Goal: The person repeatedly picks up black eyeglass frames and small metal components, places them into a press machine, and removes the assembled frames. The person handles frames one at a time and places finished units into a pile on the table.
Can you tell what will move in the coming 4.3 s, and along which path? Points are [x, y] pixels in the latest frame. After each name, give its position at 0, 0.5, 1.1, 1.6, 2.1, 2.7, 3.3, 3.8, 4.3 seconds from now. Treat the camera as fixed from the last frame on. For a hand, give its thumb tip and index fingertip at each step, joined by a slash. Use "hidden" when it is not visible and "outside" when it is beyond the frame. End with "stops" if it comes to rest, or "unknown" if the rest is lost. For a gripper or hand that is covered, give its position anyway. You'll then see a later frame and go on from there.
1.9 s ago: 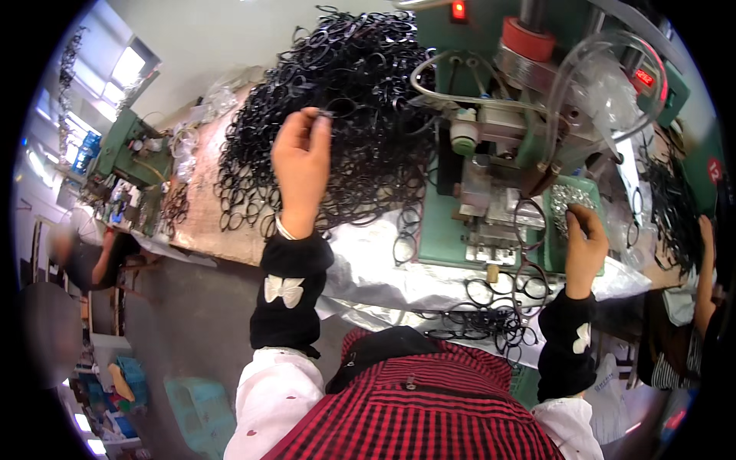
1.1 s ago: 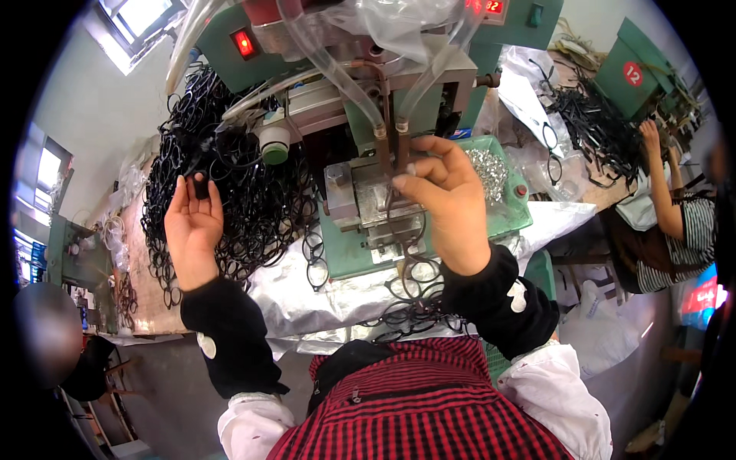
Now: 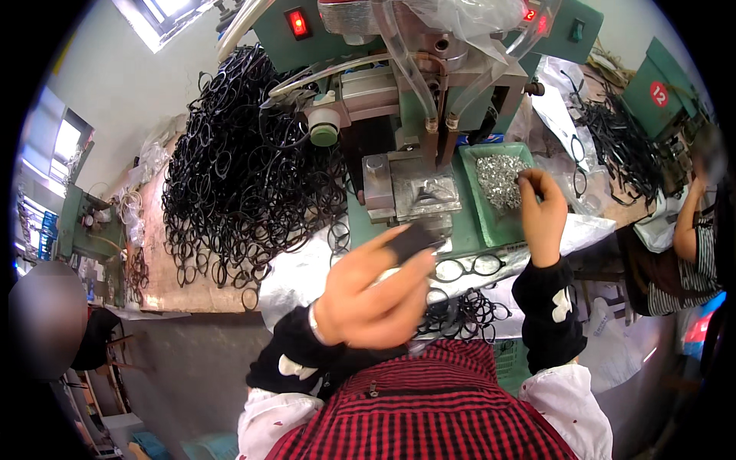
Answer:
black eyeglass frame: [430, 239] [441, 236] [445, 244] [445, 244] [445, 244] hidden hidden hidden hidden
black eyeglass frame: hidden hidden hidden [288, 175] [273, 186] [307, 147] [444, 233] [445, 242] [445, 242]
small metal component: hidden hidden hidden [493, 202] [445, 175] [435, 176] hidden hidden hidden
left hand: [415, 280]/[414, 284] [427, 277]/[444, 263] [301, 194]/[301, 186] [300, 186]/[287, 190] [253, 195]/[252, 181] [320, 170]/[306, 162] [428, 280]/[434, 267] [224, 222]/[222, 226] [221, 203]/[230, 212]
right hand: [525, 182]/[524, 177] [479, 161]/[481, 159] [498, 182]/[498, 173] [501, 217]/[499, 202] [449, 175]/[457, 145] [441, 191]/[450, 141] [492, 162]/[495, 155] [499, 168]/[498, 161] [524, 227]/[526, 216]

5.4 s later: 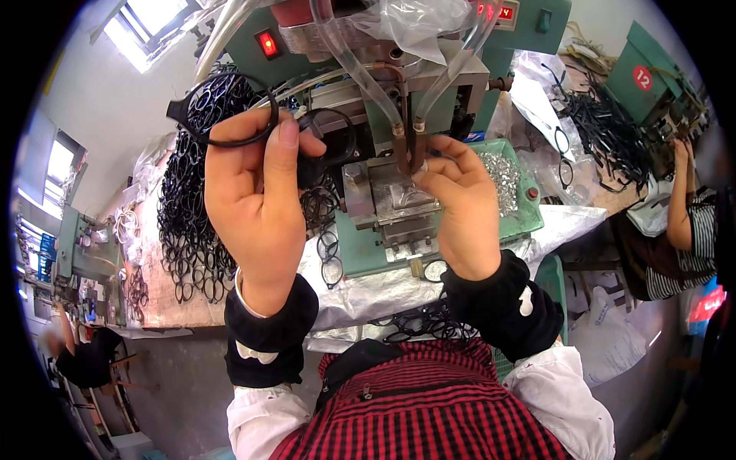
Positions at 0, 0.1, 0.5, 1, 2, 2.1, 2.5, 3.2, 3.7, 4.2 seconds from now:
black eyeglass frame: [282, 118] [280, 123] [288, 157] [281, 153] [426, 241] [424, 242] [425, 246] [425, 246] [425, 246] hidden
black eyeglass frame: hidden hidden hidden hidden hidden hidden hidden hidden [279, 201] [274, 141]
small metal component: hidden hidden hidden hidden hidden hidden hidden hidden [425, 170] [409, 180]
left hand: [284, 129]/[274, 116] [280, 132]/[270, 118] [288, 171]/[275, 153] [299, 173]/[281, 153] [418, 226]/[441, 245] [418, 226]/[441, 243] [345, 246]/[343, 238] [258, 162]/[253, 171] [271, 199]/[271, 198] [250, 155]/[247, 137]
right hand: [417, 179]/[426, 143] [417, 177]/[426, 141] [412, 185]/[424, 150] [482, 185]/[481, 176] [511, 181]/[516, 165] [506, 183]/[509, 168] [482, 180]/[487, 167] [489, 177]/[489, 173] [438, 186]/[438, 169] [413, 184]/[421, 153]

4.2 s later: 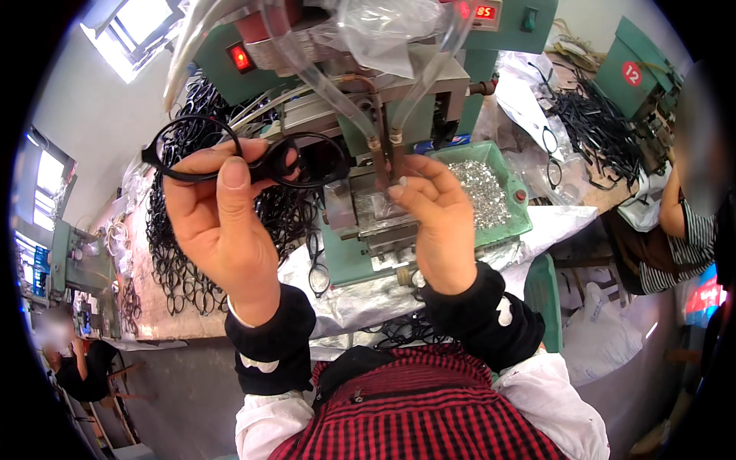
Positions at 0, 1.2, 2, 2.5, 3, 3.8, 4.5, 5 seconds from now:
black eyeglass frame: [253, 155] [413, 255] [413, 255] [413, 255] hidden hidden hidden hidden
black eyeglass frame: hidden hidden [253, 194] [260, 176] [415, 250] [414, 252] [414, 252] hidden
small metal component: hidden hidden [441, 188] [394, 186] hidden hidden hidden hidden
small metal component: hidden hidden hidden hidden hidden hidden [430, 181] [395, 186]
left hand: [229, 171]/[227, 153] [228, 293]/[224, 282] [260, 213]/[256, 209] [240, 196]/[233, 182] [409, 269]/[408, 271] [184, 276]/[182, 274] [246, 216]/[245, 215] [251, 199]/[244, 188]
right hand: [397, 192]/[405, 160] [479, 166]/[476, 156] [450, 200]/[450, 182] [402, 188]/[410, 154] [479, 195]/[483, 186] [481, 161]/[480, 149] [440, 196]/[440, 177] [401, 188]/[410, 150]

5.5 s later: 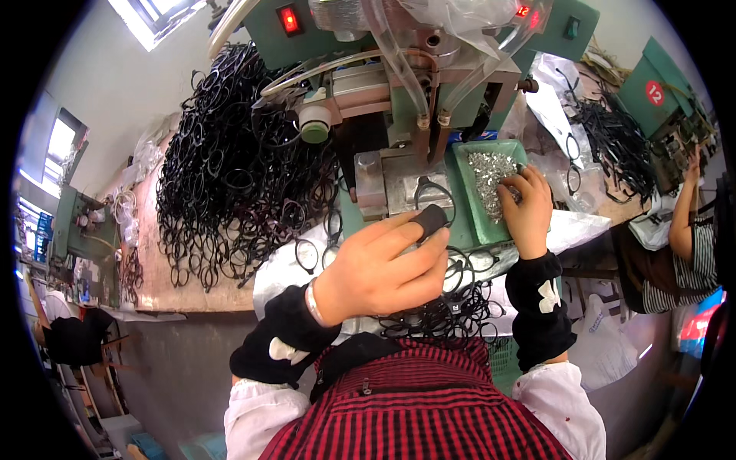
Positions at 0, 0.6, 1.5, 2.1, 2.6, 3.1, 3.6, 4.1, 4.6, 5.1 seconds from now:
black eyeglass frame: [440, 238] [435, 252] [435, 252] [435, 252] hidden hidden hidden hidden hidden hidden
black eyeglass frame: hidden hidden [273, 146] [312, 123] [434, 251] [434, 242] [434, 242] [434, 242] [434, 242] hidden
black eyeglass frame: hidden hidden hidden hidden hidden hidden hidden [252, 196] [276, 217] [401, 242]
small metal component: hidden hidden [499, 174] [419, 172] hidden hidden hidden hidden hidden hidden
small metal component: hidden hidden hidden hidden hidden hidden hidden [513, 217] [432, 175] hidden
left hand: [430, 258]/[437, 260] [283, 304]/[281, 293] [252, 145]/[255, 146] [267, 142]/[278, 124] [424, 229]/[447, 251] [416, 290]/[428, 283] [239, 167]/[230, 179] [259, 190]/[266, 194] [263, 215]/[280, 207] [377, 235]/[396, 225]
right hand: [503, 188]/[507, 178] [533, 173]/[535, 168] [502, 186]/[502, 175] [424, 177]/[450, 126] [501, 175]/[509, 141] [450, 195]/[447, 186] [469, 169]/[467, 158] [517, 226]/[518, 215] [435, 178]/[450, 144] [461, 175]/[467, 140]

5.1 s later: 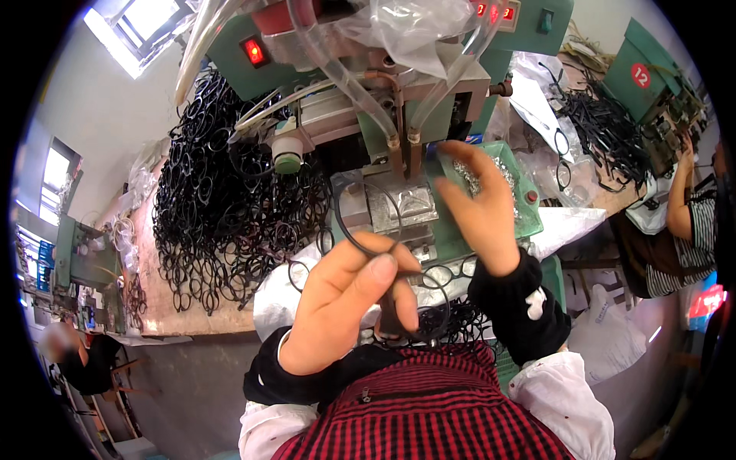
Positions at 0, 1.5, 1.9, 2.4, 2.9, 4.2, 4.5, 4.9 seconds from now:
black eyeglass frame: [397, 255] [249, 135] [366, 279] [427, 254] [432, 255] [432, 255] [432, 255] hidden
black eyeglass frame: hidden hidden hidden hidden hidden [264, 214] [275, 155] [428, 252]
small metal component: hidden [412, 188] [407, 205] hidden hidden hidden hidden hidden
left hand: [364, 256]/[384, 244] [252, 148]/[258, 126] [356, 264]/[374, 266] [421, 237]/[443, 257] [282, 196]/[279, 191] [260, 216]/[266, 204] [295, 178]/[301, 165] [416, 233]/[437, 254]
right hand: [453, 185]/[456, 149] [415, 205]/[438, 149] [420, 211]/[418, 197] [520, 184]/[518, 177] [498, 197]/[498, 186] [422, 189]/[432, 151] [426, 200]/[432, 153] [490, 195]/[494, 185]

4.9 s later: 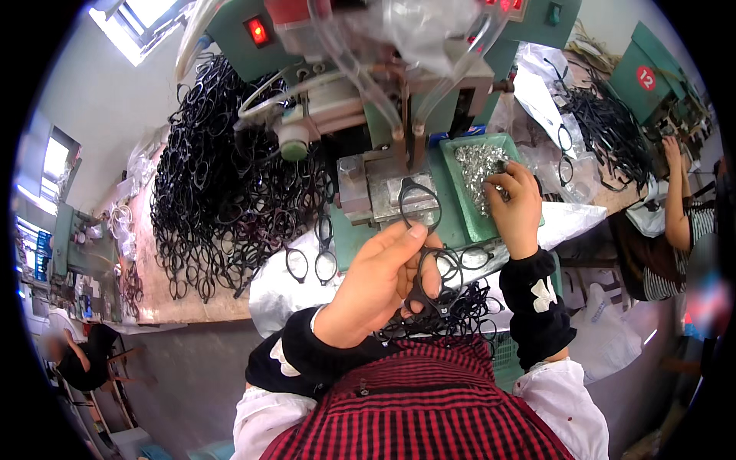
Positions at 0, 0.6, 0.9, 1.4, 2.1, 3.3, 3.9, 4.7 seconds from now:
black eyeglass frame: hidden hidden hidden [262, 159] [245, 139] hidden [424, 264] [403, 245]
small metal component: hidden hidden hidden [522, 204] [499, 202] [409, 176] hidden hidden
left hand: [416, 222]/[436, 244] [217, 249]/[223, 247] [240, 164]/[240, 161] [250, 175]/[253, 166] [243, 153]/[242, 145] [244, 158]/[255, 168] [412, 227]/[445, 259] [390, 237]/[418, 254]
right hand: [490, 186]/[494, 177] [505, 182]/[511, 176] [488, 168]/[493, 166] [526, 209]/[527, 201] [498, 208]/[501, 200] [416, 182]/[431, 144] [450, 194]/[452, 147] [542, 194]/[543, 191]

